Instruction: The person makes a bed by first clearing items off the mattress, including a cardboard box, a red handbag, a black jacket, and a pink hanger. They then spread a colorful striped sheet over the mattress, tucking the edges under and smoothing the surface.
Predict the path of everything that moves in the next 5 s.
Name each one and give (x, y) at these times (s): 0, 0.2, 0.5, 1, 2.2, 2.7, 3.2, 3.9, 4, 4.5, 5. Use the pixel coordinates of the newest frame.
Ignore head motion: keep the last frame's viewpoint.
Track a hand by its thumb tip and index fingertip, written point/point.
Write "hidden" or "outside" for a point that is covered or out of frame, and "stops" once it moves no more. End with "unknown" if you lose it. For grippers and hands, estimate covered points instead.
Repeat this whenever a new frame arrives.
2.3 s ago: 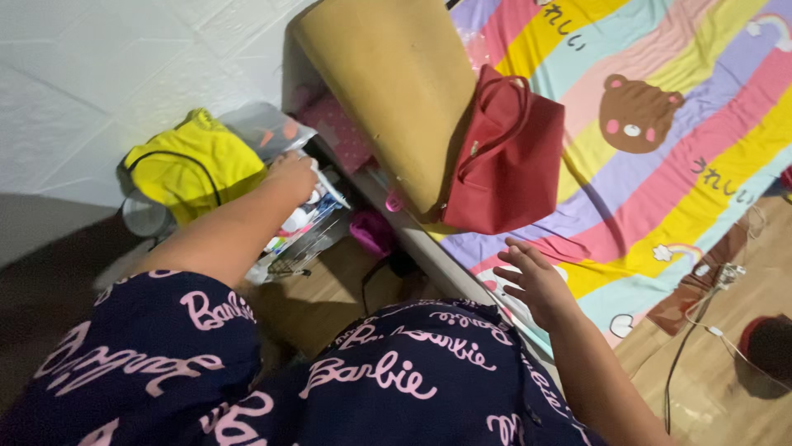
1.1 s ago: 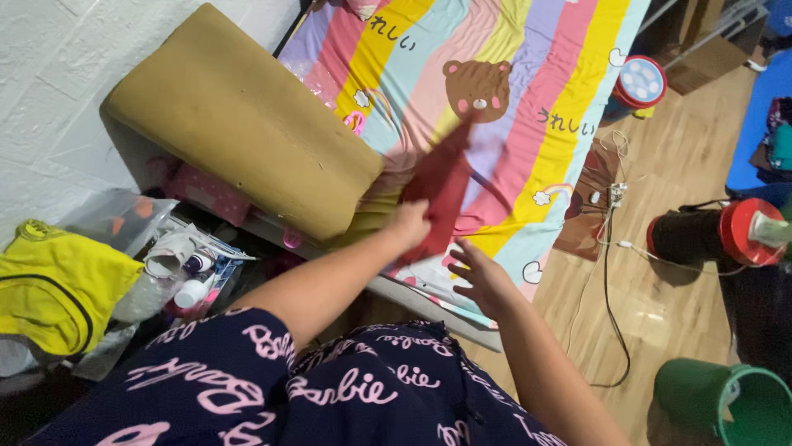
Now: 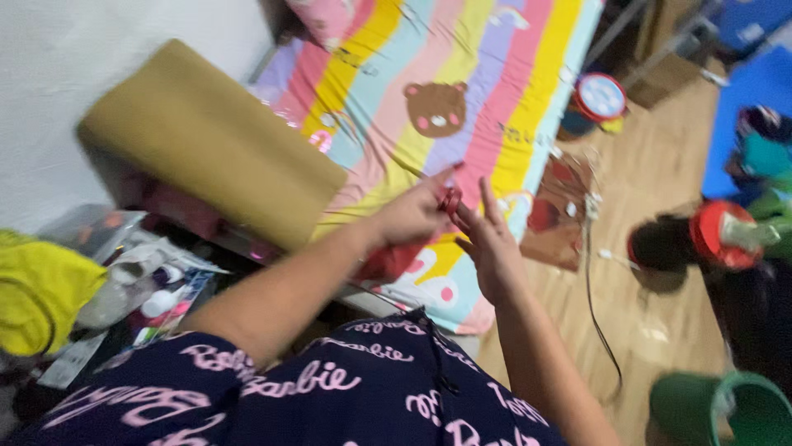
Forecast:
red handbag: (396, 258) (377, 265) (361, 257) (346, 255) (385, 268) (385, 274) (384, 260) (389, 259) (388, 261) (389, 260) (389, 271)
tan foam pillow: (213, 142) (213, 142) (213, 142) (213, 142) (419, 217) (437, 199) (441, 191) (444, 200) (443, 198) (443, 191) (437, 186)
crumpled clear plastic wrap: hidden hidden hidden hidden (220, 111) (220, 111) (220, 111) (242, 123) (242, 134) (213, 283) (228, 392)
left hand: (454, 227)/(466, 164) (432, 226)/(456, 167) (385, 209)/(389, 168) (178, 159)/(156, 173) (407, 205)/(425, 175) (242, 250)/(228, 246) (248, 189)/(225, 167) (239, 182)/(232, 173) (234, 187)/(227, 179) (199, 277)/(202, 276) (215, 384)/(211, 373)
right hand: (471, 216)/(486, 181) (449, 232)/(459, 183) (412, 196)/(420, 186) (419, 213)/(425, 193) (427, 211)/(427, 173) (441, 187)/(448, 168) (447, 185)/(455, 165) (451, 189)/(457, 168) (450, 184)/(459, 167) (451, 177)/(457, 158) (451, 175)/(455, 163)

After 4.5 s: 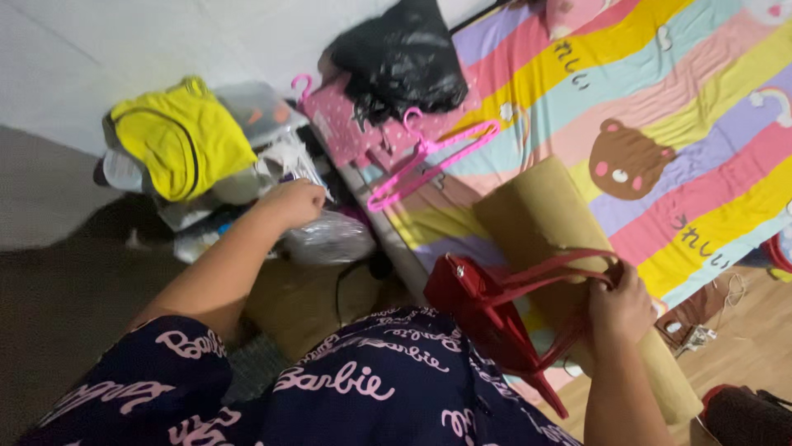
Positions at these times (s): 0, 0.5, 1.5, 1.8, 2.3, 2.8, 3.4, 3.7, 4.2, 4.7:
red handbag: (485, 316) (478, 320) (482, 322) (478, 311) (483, 313) (482, 324) (485, 314) (480, 305) (473, 309) (471, 306)
tan foam pillow: (575, 279) (571, 271) (574, 272) (569, 252) (568, 280) (599, 330) (599, 328) (592, 320) stops
crumpled clear plastic wrap: (329, 238) (276, 320) hidden hidden hidden hidden hidden hidden hidden hidden
pink plastic hanger: (429, 159) (429, 159) (441, 163) (449, 162) (217, 113) (174, 126) (163, 129) stops
left hand: (313, 210)/(315, 210) (265, 295)/(266, 282) (404, 195)/(394, 175) (411, 196)/(412, 188) (138, 128)/(137, 122) (138, 135)/(101, 109) (382, 153)/(385, 109) (429, 112)/(426, 57) (379, 74)/(378, 96) (380, 76)/(384, 82)
right hand: (600, 278)/(620, 263) (601, 276)/(614, 267) (614, 278)/(626, 254) (608, 271)/(620, 254) (580, 259)/(592, 244) (539, 218)/(541, 210) (520, 215)/(535, 200) (520, 226)/(542, 201) (514, 234)/(540, 208) (512, 230)/(538, 204)

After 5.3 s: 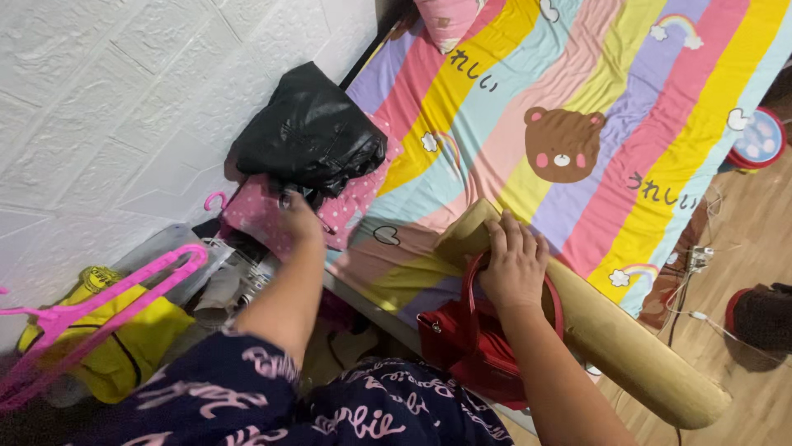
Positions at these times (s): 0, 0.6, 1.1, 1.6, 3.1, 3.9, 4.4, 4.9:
red handbag: (470, 349) (471, 337) (472, 334) (465, 319) (470, 303) (449, 236) (441, 215) (437, 219)
tan foam pillow: (584, 316) (583, 308) (581, 300) (569, 285) (559, 260) (517, 194) (502, 168) (500, 170)
folded black jacket and pink polka-dot cloth bundle: (309, 146) (304, 143) (304, 139) (296, 136) (563, 132) stops
colorful striped bed sheet: (562, 145) (562, 145) (562, 145) (562, 145) (562, 145) (435, 156) (429, 156) (422, 151)
left hand: (293, 186)/(278, 204) (304, 166)/(319, 200) (301, 175)/(319, 198) (307, 167)/(316, 194) (392, 173)/(391, 179) (344, 120)/(334, 110) (357, 106)/(348, 95) (332, 107)/(344, 101)
right hand: (468, 256)/(492, 220) (468, 251)/(486, 217) (465, 249)/(486, 216) (460, 244)/(480, 209) (459, 236)/(490, 184) (468, 202)/(458, 151) (457, 183)/(430, 139) (462, 187)/(430, 143)

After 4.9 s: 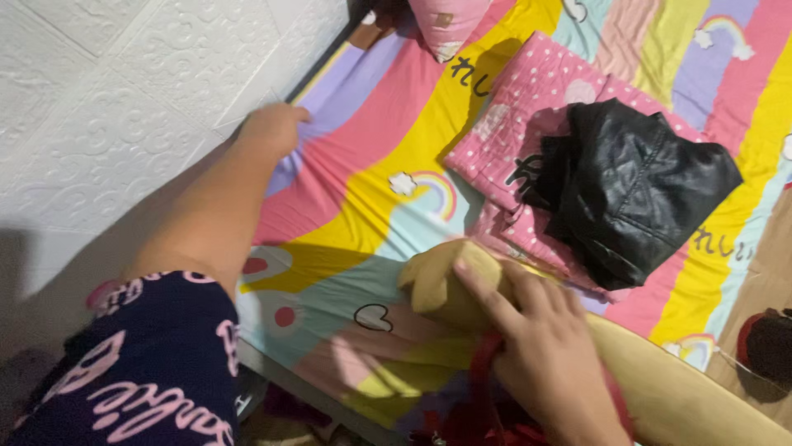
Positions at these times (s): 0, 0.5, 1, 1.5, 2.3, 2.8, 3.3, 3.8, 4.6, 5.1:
red handbag: (476, 424) outside outside outside outside outside outside outside (251, 294) (233, 266)
tan foam pillow: (613, 365) (632, 435) outside outside (581, 296) (498, 325) (164, 218) (110, 209) stops
folded black jacket and pink polka-dot cloth bundle: (625, 180) (625, 180) (625, 180) (625, 180) (625, 180) (625, 180) (625, 180) (625, 180) (625, 180) (613, 211)
colorful striped bed sheet: (427, 211) (416, 217) (434, 220) (567, 372) stops
left hand: (294, 128)/(312, 117) (259, 170)/(257, 170) (240, 242)/(239, 236) (245, 223)/(230, 208) (555, 250)/(553, 167) (491, 297)/(515, 255) (174, 226)/(100, 176) (280, 350)/(283, 305) (175, 334)/(151, 320) (148, 309)/(118, 333)
right hand: (512, 337)/(462, 264) (509, 369)/(453, 304) (484, 371)/(453, 306) (397, 350)/(378, 294) outside outside/(502, 445) (479, 427)/(485, 408) outside (562, 303)/(596, 280) (623, 276)/(623, 267)

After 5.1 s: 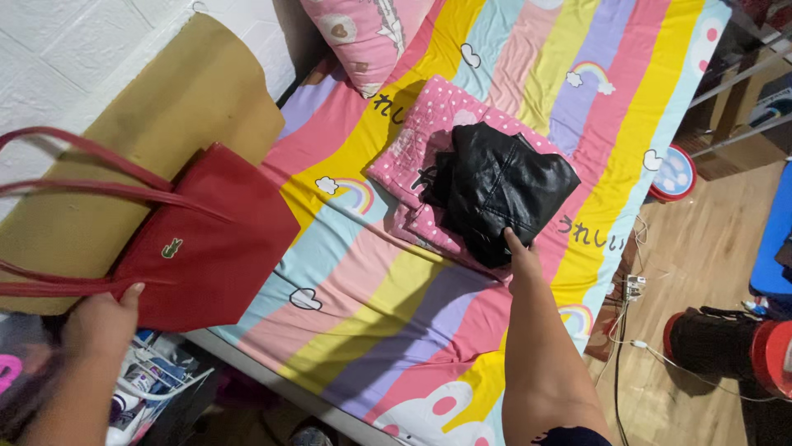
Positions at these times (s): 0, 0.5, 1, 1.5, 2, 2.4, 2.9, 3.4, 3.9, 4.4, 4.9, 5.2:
folded black jacket and pink polka-dot cloth bundle: (497, 186) (496, 185) (502, 167) (445, 198) (485, 147) (569, 177) (401, 288) (413, 281) (323, 102) (302, 124) (277, 118) (277, 118)
colorful striped bed sheet: (452, 273) (452, 273) (452, 273) (452, 273) (452, 273) (452, 273) (452, 273) (452, 273) (452, 273) (452, 273) (451, 237) (446, 254)
left hand: (139, 283)/(112, 308) (140, 323)/(109, 326) (398, 226)/(414, 247) (418, 228)/(417, 229) (428, 181)/(437, 174) (492, 155)/(509, 152) (376, 316)/(380, 315) (371, 290)/(384, 290) (288, 90)/(284, 74) (345, 153)/(328, 115) (321, 378)/(328, 370) (301, 409)/(306, 404)
right hand: (508, 229)/(516, 228) (509, 222)/(504, 226) (517, 214)/(499, 213) (449, 246)/(472, 233) (500, 252)/(524, 219) (460, 281)/(442, 263) (500, 333)/(480, 319) (476, 271)/(461, 275) (392, 159)/(376, 161) (367, 269)/(372, 262) (409, 426)/(407, 408) outside/(422, 442)

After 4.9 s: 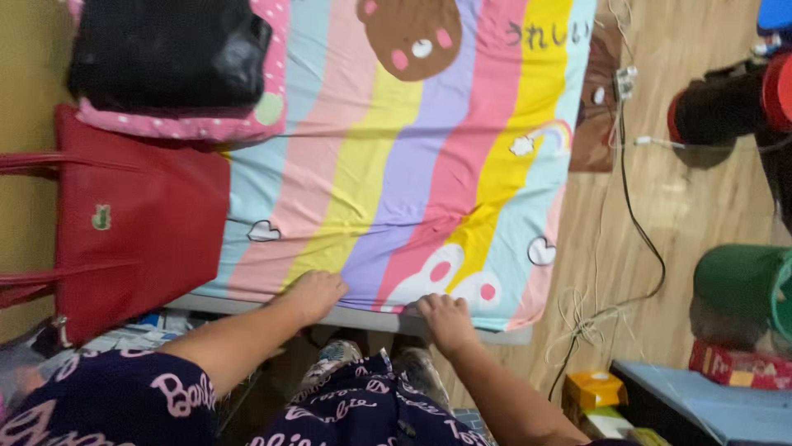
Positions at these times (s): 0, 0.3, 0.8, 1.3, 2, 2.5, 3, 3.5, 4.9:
colorful striped bed sheet: (408, 111) (401, 130) (403, 108) (414, 126) (422, 146) (430, 163) (426, 174) (409, 195) (397, 167)
left hand: (332, 304)/(338, 295) (326, 335)/(329, 330) (461, 350)/(465, 332) (498, 333)/(495, 331) (508, 351)/(508, 312) (490, 349)/(485, 318) (454, 342)/(448, 313) (414, 321)/(413, 297) (244, 313)/(233, 279)
right hand: (433, 320)/(426, 305) (457, 335)/(452, 329) (530, 314)/(533, 315) (526, 307)/(523, 310) (526, 314)/(525, 315) (523, 325)/(525, 326) (489, 330)/(490, 325) (458, 324)/(460, 303) (418, 324)/(422, 308)

